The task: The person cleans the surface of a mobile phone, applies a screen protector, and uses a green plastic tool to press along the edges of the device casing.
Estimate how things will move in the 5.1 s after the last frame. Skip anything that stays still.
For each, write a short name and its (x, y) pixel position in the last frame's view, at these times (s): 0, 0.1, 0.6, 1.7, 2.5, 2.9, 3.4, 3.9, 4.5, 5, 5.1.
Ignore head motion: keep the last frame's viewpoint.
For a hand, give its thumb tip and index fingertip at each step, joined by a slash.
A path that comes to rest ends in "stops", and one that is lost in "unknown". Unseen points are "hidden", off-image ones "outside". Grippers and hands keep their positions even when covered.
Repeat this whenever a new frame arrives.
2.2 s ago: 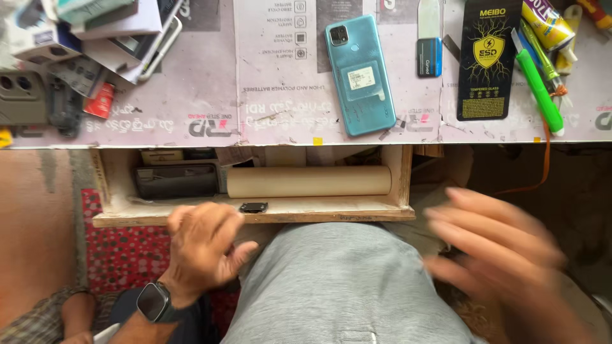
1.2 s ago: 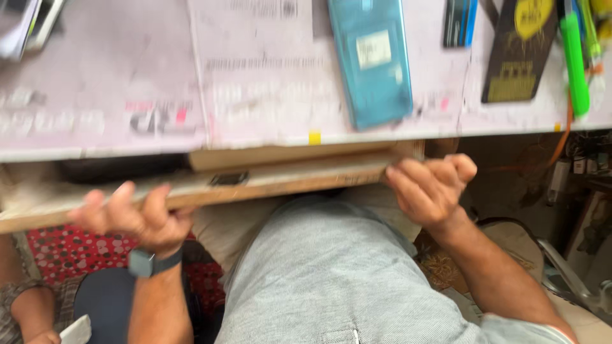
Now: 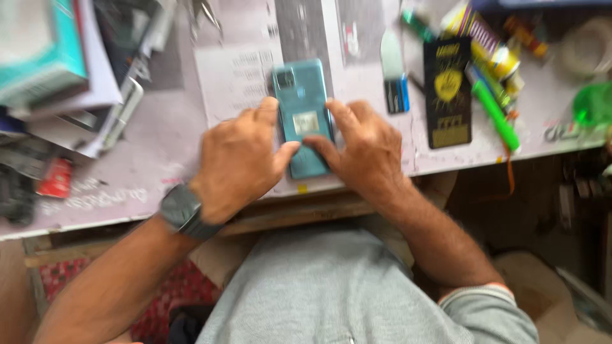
teal smartphone: (304, 118) (304, 125) (313, 89) (293, 37) (286, 71) (283, 77) (297, 101) (295, 89) stops
left hand: (295, 151)/(271, 106) (306, 140)/(283, 98) (288, 133)/(287, 98) (280, 39)/(304, 15) (238, 14)/(304, 27) (275, 32)/(277, 24) (309, 82)/(274, 61) (306, 70)/(274, 50) (302, 78)/(271, 57) (302, 87)/(266, 31) (299, 111)/(272, 17)
right hand: (306, 141)/(330, 103) (311, 145)/(331, 104) (324, 120)/(345, 66) (304, 112)/(317, 63) (285, 123)/(323, 48) (298, 120)/(312, 64) (373, 137)/(381, 92) (403, 145)/(417, 100) (407, 143)/(422, 96) (386, 112)/(405, 60) (393, 98)/(414, 44)

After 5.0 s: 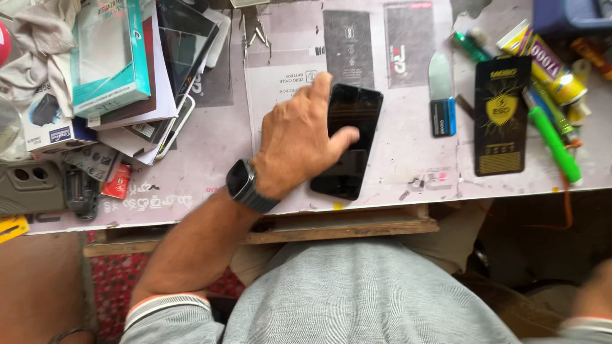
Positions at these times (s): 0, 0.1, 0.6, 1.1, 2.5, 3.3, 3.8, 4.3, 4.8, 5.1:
wooden drawer: (263, 233) (263, 233) (263, 233) (263, 233) (263, 233) (263, 233) (263, 233) (263, 233) (282, 226) hidden
teal smartphone: (348, 141) (348, 141) (363, 136) (355, 126) (355, 118) (380, 112) (371, 118) (381, 117) (384, 122) (384, 122)
left hand: (354, 134)/(325, 83) (350, 156)/(331, 72) (368, 153)/(336, 67) (388, 142)/(343, 59) (353, 80)/(362, 65) (363, 97)/(366, 53) (355, 95)/(360, 77) (357, 97)/(349, 80) (308, 255)/(282, 208) (276, 208)/(259, 185)
right hand: (440, 165)/(462, 116) (449, 154)/(473, 102) (385, 126)/(396, 89) (420, 125)/(434, 96) (382, 99)/(382, 61) (399, 87)/(402, 81) (394, 126)/(395, 122) (413, 250)/(426, 248) (379, 234)/(381, 217) (380, 203)/(385, 190)

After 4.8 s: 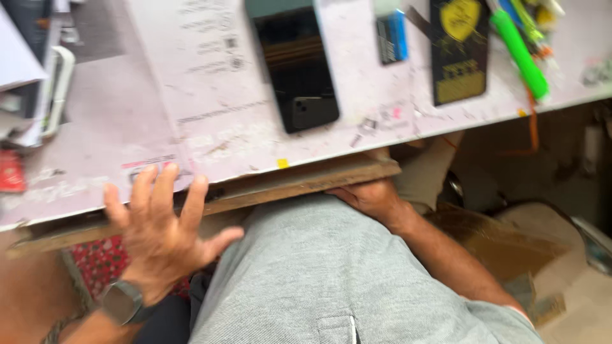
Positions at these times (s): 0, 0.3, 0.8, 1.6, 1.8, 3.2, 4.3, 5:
green box cutter: (518, 53) (518, 53) (518, 53) (512, 20) (443, 30) (595, 6) (604, 33) (604, 33)
pen with orange ribbon and pin: (533, 115) (533, 115) (533, 115) (533, 115) (533, 115) (533, 115) (442, 54) (329, 47)
left hand: (242, 230)/(198, 182) (205, 182)/(171, 158) (315, 174)/(297, 164) (312, 137)/(298, 135) (337, 98)/(338, 76) (327, 45)/(314, 30) (354, 84)/(361, 59) (316, 81)/(317, 91)
right hand: (326, 193)/(326, 175) (322, 160)/(324, 144) (510, 137)/(553, 145) (504, 57)/(514, 51) (465, 64)/(439, 62) (571, 60)/(583, 53) (438, 104)/(450, 96) (323, 98)/(332, 64)

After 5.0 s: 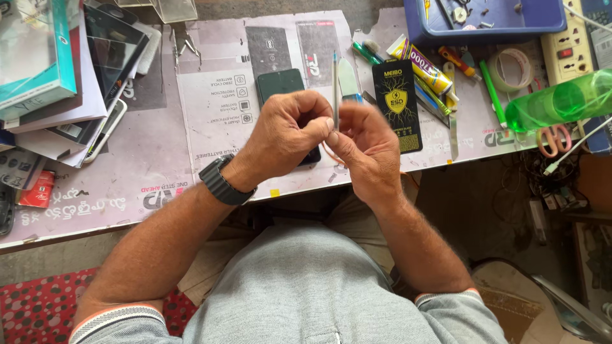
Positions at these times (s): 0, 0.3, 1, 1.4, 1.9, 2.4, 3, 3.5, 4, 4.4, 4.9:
teal smartphone: (285, 105) (285, 105) (285, 105) (286, 118) (285, 110) (271, 83) (224, 84) (232, 84) (237, 85) (225, 78) (216, 79)
pen with orange ribbon and pin: (336, 100) (330, 103) (336, 94) (320, 97) (303, 115) (364, 83) (335, 103) (354, 103) (338, 111) (296, 174) (339, 164)
left hand: (328, 121)/(328, 129) (327, 109)/(329, 118) (303, 78)/(302, 84) (281, 104)/(248, 82) (292, 101)/(273, 86) (265, 71)/(293, 66) (200, 36)/(295, 81) (181, 40)/(309, 99) (224, 40)/(307, 95) (231, 44)/(290, 68) (211, 52)/(276, 53)
right hand: (333, 133)/(339, 110) (333, 144)/(335, 122) (354, 79)/(346, 75) (336, 65)/(329, 71) (318, 86)/(311, 89) (391, 38)/(377, 40) (355, 62)/(342, 68) (367, 60)/(350, 72) (351, 73)/(335, 85) (294, 164)/(297, 176) (335, 162)/(336, 170)

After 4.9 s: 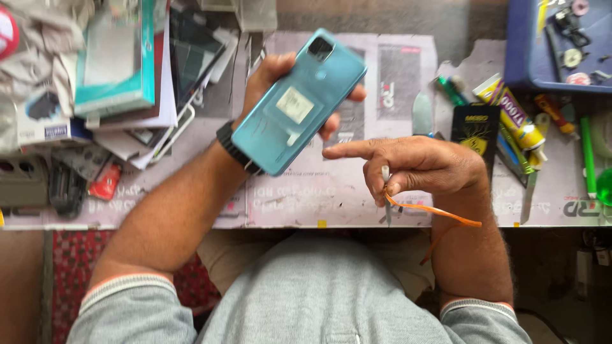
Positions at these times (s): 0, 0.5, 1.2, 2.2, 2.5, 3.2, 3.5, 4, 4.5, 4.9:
teal smartphone: (299, 102) (314, 102) (345, 113) (357, 128) (344, 126) (350, 136) (354, 141) stops
pen with orange ribbon and pin: (387, 194) (417, 163) (414, 159) (395, 117) (410, 109) (414, 100) (413, 103) (402, 105) (397, 106) (395, 108)
left hand: (287, 55)/(350, 65) (305, 76)/(356, 93) (360, 122)/(362, 99) (356, 100)/(382, 88) (363, 97)/(372, 71) (377, 143)/(363, 70) (380, 144)/(366, 72) (376, 147)/(360, 77) (377, 145)/(359, 79) (376, 140)/(359, 79)
right hand: (385, 193)/(383, 199) (435, 144)/(417, 153) (429, 142)/(409, 148) (420, 77)/(403, 86) (434, 73)/(420, 76) (413, 98)/(431, 66) (422, 88)/(445, 57) (404, 93)/(417, 67) (401, 93)/(409, 64) (395, 99)/(403, 72)

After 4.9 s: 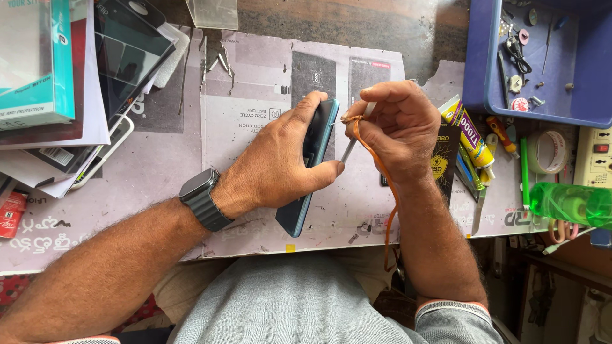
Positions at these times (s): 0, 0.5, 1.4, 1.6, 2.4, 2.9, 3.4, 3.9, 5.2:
pen with orange ribbon and pin: (357, 134) (358, 137) (347, 139) (345, 139) (345, 141) (345, 141) (351, 139) (349, 139) (397, 129)
right hand: (356, 122)/(366, 97) (350, 135)/(366, 109) (346, 133)/(348, 124) (345, 133)/(348, 123) (344, 134)/(346, 126) (345, 133)/(348, 125) (354, 131)/(358, 122) (351, 131)/(355, 122) (391, 133)/(399, 103)

